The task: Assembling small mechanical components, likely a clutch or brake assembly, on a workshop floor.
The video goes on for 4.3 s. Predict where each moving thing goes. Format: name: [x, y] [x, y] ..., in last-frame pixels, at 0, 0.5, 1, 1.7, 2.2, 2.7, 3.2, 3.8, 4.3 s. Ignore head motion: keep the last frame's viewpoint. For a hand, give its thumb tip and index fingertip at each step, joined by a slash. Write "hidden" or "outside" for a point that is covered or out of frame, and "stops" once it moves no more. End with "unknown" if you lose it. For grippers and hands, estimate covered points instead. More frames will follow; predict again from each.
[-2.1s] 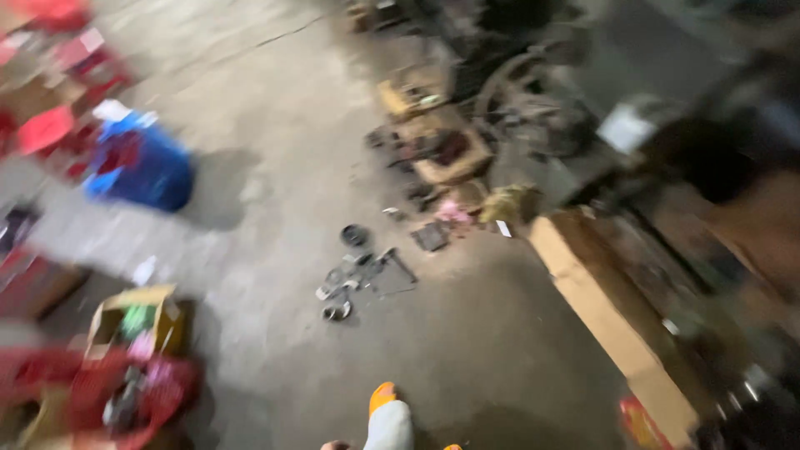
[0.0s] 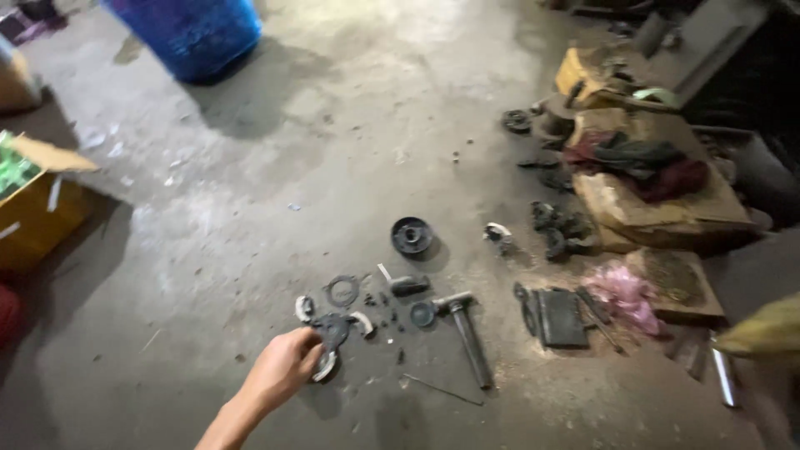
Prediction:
small grey jar: hidden [313, 367] [302, 334] [302, 334] [295, 328] [318, 348] [320, 359] [314, 327] [272, 323]
round grey jar lid: [422, 314] [422, 314] [422, 314] [422, 314] [423, 293] [338, 322] [325, 354] [321, 323] [270, 318]
left hand: [318, 351]/[317, 351] [289, 379]/[279, 379] [267, 394]/[258, 381] [302, 358]/[294, 321] [323, 349]/[289, 315] [335, 372]/[317, 331] [335, 383]/[321, 339] [322, 353]/[308, 309] [345, 376]/[330, 342]

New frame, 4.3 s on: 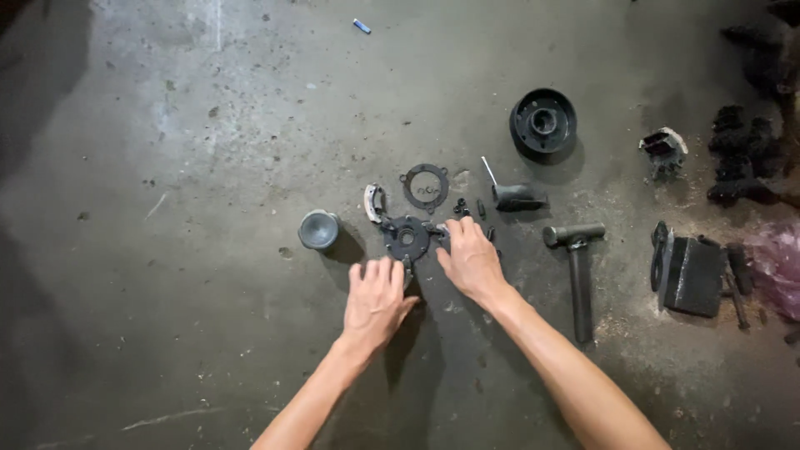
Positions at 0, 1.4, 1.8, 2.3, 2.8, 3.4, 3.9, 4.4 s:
three-shoe clutch assembly: [406, 239] [401, 275] [403, 274] [402, 271] [401, 267] [391, 268] [391, 272] [397, 269]
small black rubber damper: [494, 247] [494, 247] [462, 258] [423, 272] hidden hidden hidden hidden
small black rubber damper: [470, 242] [470, 242] [470, 242] [470, 242] [470, 242] [382, 262] hidden hidden
left hand: [408, 301]/[395, 262] [386, 317]/[394, 301] [384, 316]/[390, 301] [384, 312]/[390, 298] [384, 312]/[388, 296] [379, 306]/[387, 293] [376, 305]/[386, 293] [374, 295]/[364, 265]
right hand: [442, 254]/[449, 225] [404, 256]/[413, 254] [455, 243]/[461, 228] [425, 276]/[427, 273] [417, 280]/[423, 282] [391, 266]/[387, 259] [381, 272]/[382, 267] [432, 294]/[436, 297]

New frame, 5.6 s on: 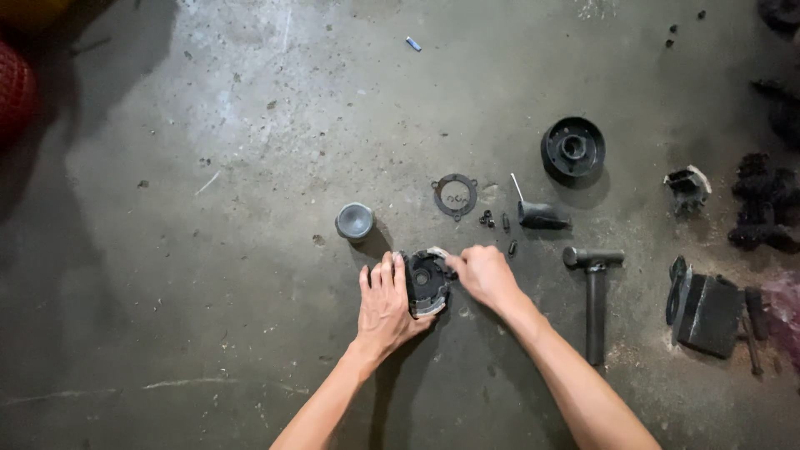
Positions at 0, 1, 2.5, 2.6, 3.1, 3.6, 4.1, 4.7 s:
three-shoe clutch assembly: [428, 280] [432, 278] [496, 324] [495, 325] [487, 327] [492, 332] [487, 322] [438, 287]
left hand: [429, 314]/[398, 254] [407, 317]/[401, 277] [524, 393]/[476, 265] [518, 385]/[477, 262] [514, 383]/[489, 274] [515, 399]/[474, 267] [505, 375]/[487, 272] [421, 313]/[412, 273]
right hand: [447, 261]/[461, 272] [430, 309]/[422, 246] [519, 338]/[486, 265] [509, 350]/[491, 261] [494, 358]/[488, 263] [507, 360]/[480, 270] [483, 359]/[483, 269] [437, 303]/[449, 254]

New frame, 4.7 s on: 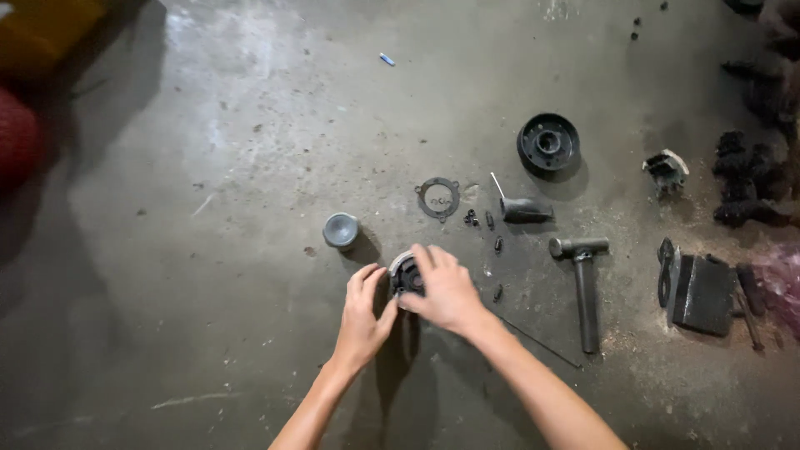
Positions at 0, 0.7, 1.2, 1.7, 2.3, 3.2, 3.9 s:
three-shoe clutch assembly: [410, 278] [415, 270] stops
small black spring: [498, 245] [451, 275] [420, 296] [426, 291] [429, 285] hidden hidden
small black spring: [498, 292] [498, 292] [498, 292] [498, 292] [489, 287] [478, 279] [471, 281]
left hand: [396, 304]/[383, 267] [424, 305]/[428, 281] [419, 301]/[422, 294] [420, 299]/[421, 291] [415, 293]/[414, 291] [420, 297]/[429, 259] [423, 289]/[421, 288]
right hand: [412, 293]/[419, 246] [447, 284]/[444, 279] [453, 281]/[446, 278] [436, 295]/[433, 282] [448, 280]/[443, 270] [476, 288]/[473, 276] [466, 286]/[460, 276]

